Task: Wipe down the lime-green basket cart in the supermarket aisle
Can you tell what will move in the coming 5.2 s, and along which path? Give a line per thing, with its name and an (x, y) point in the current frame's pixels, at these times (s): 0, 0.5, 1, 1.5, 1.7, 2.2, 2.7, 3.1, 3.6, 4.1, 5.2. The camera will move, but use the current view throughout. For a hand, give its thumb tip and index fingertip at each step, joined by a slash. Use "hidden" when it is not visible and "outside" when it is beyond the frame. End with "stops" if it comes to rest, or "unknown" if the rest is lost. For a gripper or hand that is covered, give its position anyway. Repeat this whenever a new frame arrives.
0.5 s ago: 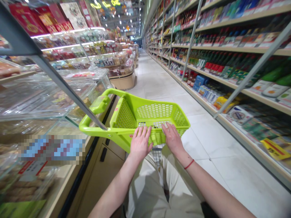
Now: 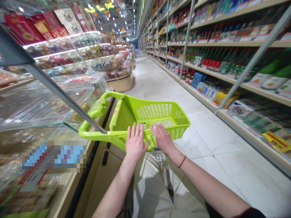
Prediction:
small white wipe: (154, 128) (144, 128) (148, 128) (150, 128) (149, 128) (149, 128) (130, 128) (141, 128) (126, 129) (139, 129) (129, 130)
left hand: (148, 140)/(143, 125) (142, 140)/(139, 127) (141, 140)/(137, 127) (142, 140)/(136, 128) (141, 140)/(137, 128) (139, 140)/(135, 128) (129, 139)/(124, 127) (130, 138)/(124, 126) (125, 139)/(121, 127) stops
right hand: (157, 134)/(150, 126) (144, 134)/(139, 127) (150, 133)/(145, 126) (152, 134)/(146, 127) (149, 134)/(145, 126) (151, 134)/(145, 127) (131, 135)/(126, 127) (144, 135)/(137, 127) (127, 135)/(121, 128) (140, 135)/(135, 127) (131, 136)/(125, 128)

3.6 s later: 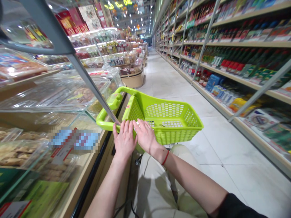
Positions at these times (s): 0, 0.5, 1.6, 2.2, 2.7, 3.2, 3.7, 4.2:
small white wipe: (137, 124) (150, 125) (141, 125) (155, 126) (156, 127) (152, 125) (165, 126) (152, 125)
left hand: (136, 133)/(133, 121) (139, 133)/(133, 121) (138, 133)/(133, 122) (140, 132)/(133, 121) (142, 134)/(139, 122) (146, 136)/(144, 123) stops
right hand: (138, 129)/(133, 122) (151, 131)/(146, 123) (142, 131)/(137, 123) (156, 131)/(151, 123) (158, 133)/(152, 125) (153, 132)/(148, 123) (168, 133)/(161, 125) (154, 133)/(148, 123)

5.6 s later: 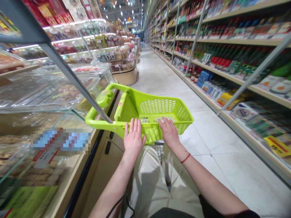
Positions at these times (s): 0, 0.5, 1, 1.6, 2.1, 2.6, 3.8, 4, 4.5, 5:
small white wipe: (162, 121) (158, 122) (161, 121) (170, 121) (159, 121) (171, 120) (163, 121) (172, 121) (165, 121) (178, 121)
left hand: (145, 134)/(140, 120) (150, 136)/(149, 122) (150, 136)/(149, 121) (150, 135)/(149, 122) (154, 136)/(154, 121) (155, 136)/(154, 121) (156, 137)/(154, 121) (156, 137)/(154, 122) (161, 137)/(157, 121) (162, 138)/(161, 122)
right hand: (166, 128)/(158, 120) (160, 128)/(154, 120) (163, 127)/(158, 119) (174, 129)/(166, 120) (162, 128)/(155, 120) (173, 128)/(167, 119) (166, 128)/(158, 121) (176, 128)/(168, 120) (168, 128)/(161, 119) (182, 128)/(174, 119)

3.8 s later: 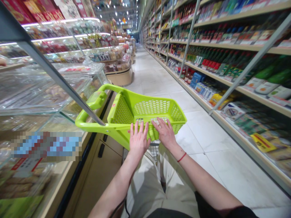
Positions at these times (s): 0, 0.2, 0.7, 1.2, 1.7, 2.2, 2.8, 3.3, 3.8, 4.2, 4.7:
small white wipe: (157, 122) (166, 122) (159, 122) (172, 121) (161, 122) (174, 122) (174, 122) (171, 122) (183, 121) (171, 121) (183, 121)
left hand: (150, 138)/(148, 123) (150, 138)/(148, 123) (155, 138)/(151, 122) (156, 139)/(155, 123) unknown
right hand: (160, 129)/(152, 122) (170, 128)/(162, 121) (162, 128)/(156, 120) (175, 128)/(168, 120) (165, 129)/(157, 121) (175, 129)/(167, 119) (178, 129)/(169, 120) (173, 129)/(166, 120) (185, 128)/(179, 118) (175, 129)/(166, 120) (185, 128)/(179, 118)

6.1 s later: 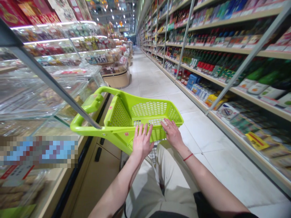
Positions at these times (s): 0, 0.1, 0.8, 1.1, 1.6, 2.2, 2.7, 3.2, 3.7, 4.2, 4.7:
small white wipe: (164, 123) (172, 123) (159, 123) (168, 122) (170, 123) (171, 122) (169, 122) (152, 123) (160, 123) (145, 124) (151, 123)
right hand: (169, 130)/(161, 122) (174, 129)/(167, 121) (162, 130)/(155, 122) (172, 129)/(164, 121) (173, 129)/(166, 120) (173, 129)/(166, 120) (172, 129)/(165, 121) (156, 131)/(149, 122) (164, 131)/(156, 122) (147, 131)/(141, 122) (153, 130)/(148, 122)

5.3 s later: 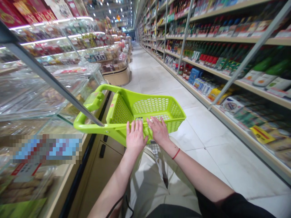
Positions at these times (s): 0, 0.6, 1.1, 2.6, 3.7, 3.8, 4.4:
small white wipe: (151, 121) (151, 121) (154, 121) (150, 123) (163, 121) (167, 120) (171, 120)
right hand: (152, 127)/(147, 119) (152, 127)/(146, 120) (157, 128)/(150, 119) (155, 131)/(146, 121) (167, 126)/(158, 120) (172, 126)/(163, 119) (175, 127)/(166, 118)

